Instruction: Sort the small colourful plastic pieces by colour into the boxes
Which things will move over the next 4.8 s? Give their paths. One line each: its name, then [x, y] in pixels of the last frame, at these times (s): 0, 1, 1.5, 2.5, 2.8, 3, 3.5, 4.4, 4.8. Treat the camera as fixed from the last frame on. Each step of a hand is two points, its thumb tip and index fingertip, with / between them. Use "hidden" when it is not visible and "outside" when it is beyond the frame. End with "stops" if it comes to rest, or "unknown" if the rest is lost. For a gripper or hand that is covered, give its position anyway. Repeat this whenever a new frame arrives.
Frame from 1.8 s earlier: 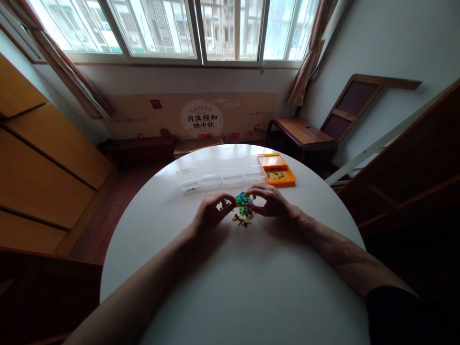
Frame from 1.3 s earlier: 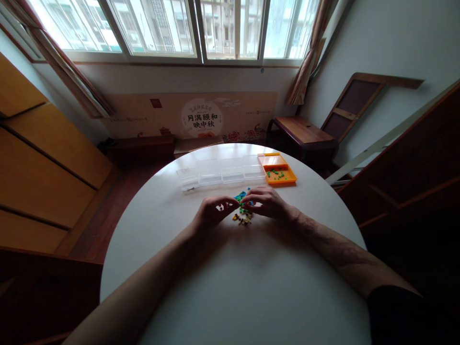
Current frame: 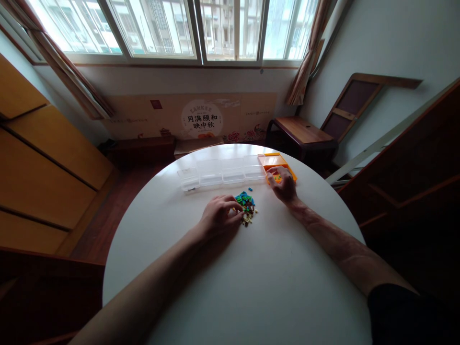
small green plastic piece: hidden [243, 205] [242, 204] [261, 177] [268, 174] [264, 176] [255, 181] [257, 185] [272, 172]
right hand: [270, 174]/[269, 174] [247, 206]/[244, 204] [246, 209]/[243, 208] [263, 179]/[264, 182] [271, 174]/[272, 176] [270, 176]/[271, 176] [265, 179]/[265, 179] [258, 185]/[258, 187] [273, 172]/[272, 173]

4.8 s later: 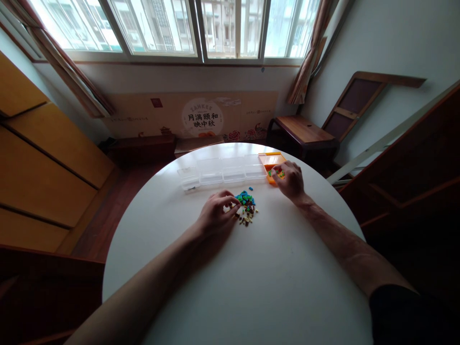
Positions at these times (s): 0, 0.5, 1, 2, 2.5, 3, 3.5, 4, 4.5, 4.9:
small green plastic piece: hidden [236, 199] [241, 199] [245, 194] [246, 192] [276, 166] hidden hidden hidden hidden
left hand: [240, 206]/[242, 207] [238, 199]/[238, 200] [241, 200]/[242, 202] [234, 201]/[235, 201] [234, 202]/[235, 201] [237, 204]/[239, 202] [235, 204]/[239, 203] [234, 204]/[237, 204] stops
right hand: [273, 171]/[273, 172] [250, 193]/[249, 191] [243, 204]/[241, 201] [246, 198]/[245, 196] [248, 194]/[247, 195] [276, 169]/[275, 168] [273, 172]/[272, 173] [270, 175]/[268, 176] [252, 192]/[250, 191] [245, 203]/[241, 199]

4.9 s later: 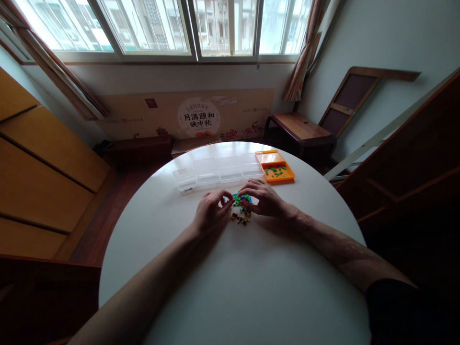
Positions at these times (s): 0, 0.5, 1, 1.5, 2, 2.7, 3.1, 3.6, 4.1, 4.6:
small green plastic piece: [234, 200] [237, 202] [281, 167] hidden hidden hidden hidden hidden hidden hidden
small green plastic piece: hidden hidden hidden hidden [237, 200] [270, 168] hidden hidden hidden hidden
small green plastic piece: hidden hidden hidden hidden hidden hidden hidden [237, 201] [238, 200] [252, 185]
right hand: [241, 203]/[237, 199] [239, 203]/[239, 203] [280, 166]/[281, 169] [273, 169]/[274, 172] [237, 208]/[238, 202] [270, 169]/[270, 170] [267, 174]/[265, 173] [255, 184]/[253, 185] [241, 206]/[240, 202] [252, 186]/[254, 185]

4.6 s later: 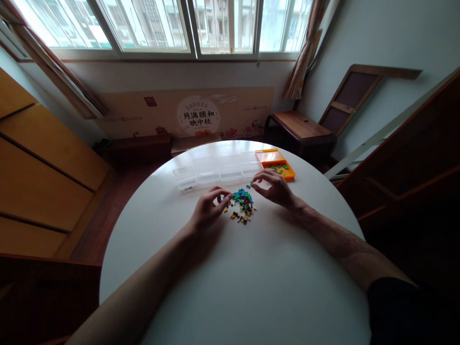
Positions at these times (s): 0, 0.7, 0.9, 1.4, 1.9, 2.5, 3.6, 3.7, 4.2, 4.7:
small green plastic piece: hidden hidden hidden [242, 197] [277, 165] hidden hidden hidden hidden hidden
left hand: [233, 196]/[234, 198] [236, 206]/[235, 203] [236, 206]/[236, 203] [236, 206]/[237, 204] stops
right hand: [253, 185]/[254, 184] [259, 179]/[258, 179] [243, 202]/[243, 198] [242, 200]/[242, 199] [278, 165]/[277, 166] [253, 192]/[251, 192] [275, 165]/[275, 166] [273, 166]/[273, 166] [250, 197]/[249, 197] [247, 194]/[247, 196]

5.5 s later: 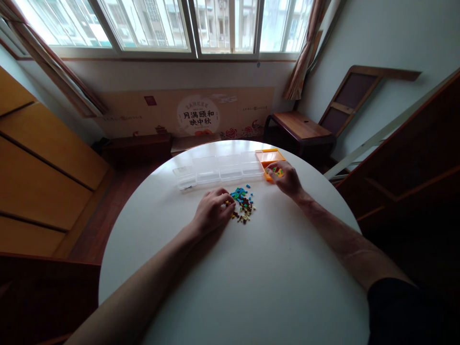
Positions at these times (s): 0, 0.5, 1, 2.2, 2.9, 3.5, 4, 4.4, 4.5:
small green plastic piece: hidden hidden hidden hidden hidden [235, 199] [239, 199] [255, 178] [266, 168]
right hand: [268, 170]/[268, 172] [245, 196]/[243, 196] [244, 196]/[244, 196] [271, 170]/[271, 170] [261, 177]/[260, 179] [253, 187]/[252, 187] [239, 205]/[238, 202] [256, 181]/[256, 180] [267, 172]/[266, 171]

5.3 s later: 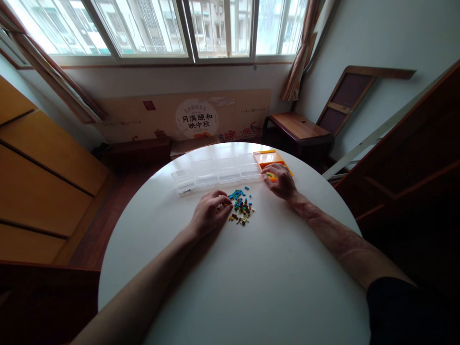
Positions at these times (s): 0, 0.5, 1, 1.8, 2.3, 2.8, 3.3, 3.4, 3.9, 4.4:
small green plastic piece: hidden hidden hidden hidden hidden hidden hidden [236, 205] [234, 200] [257, 174]
right hand: [265, 175]/[262, 175] [240, 204]/[239, 200] [239, 202]/[239, 202] [266, 172]/[266, 173] [261, 175]/[260, 177] [258, 177]/[257, 180] [257, 178]/[256, 181] [256, 178]/[255, 182] [236, 203]/[234, 201] [258, 176]/[259, 177]

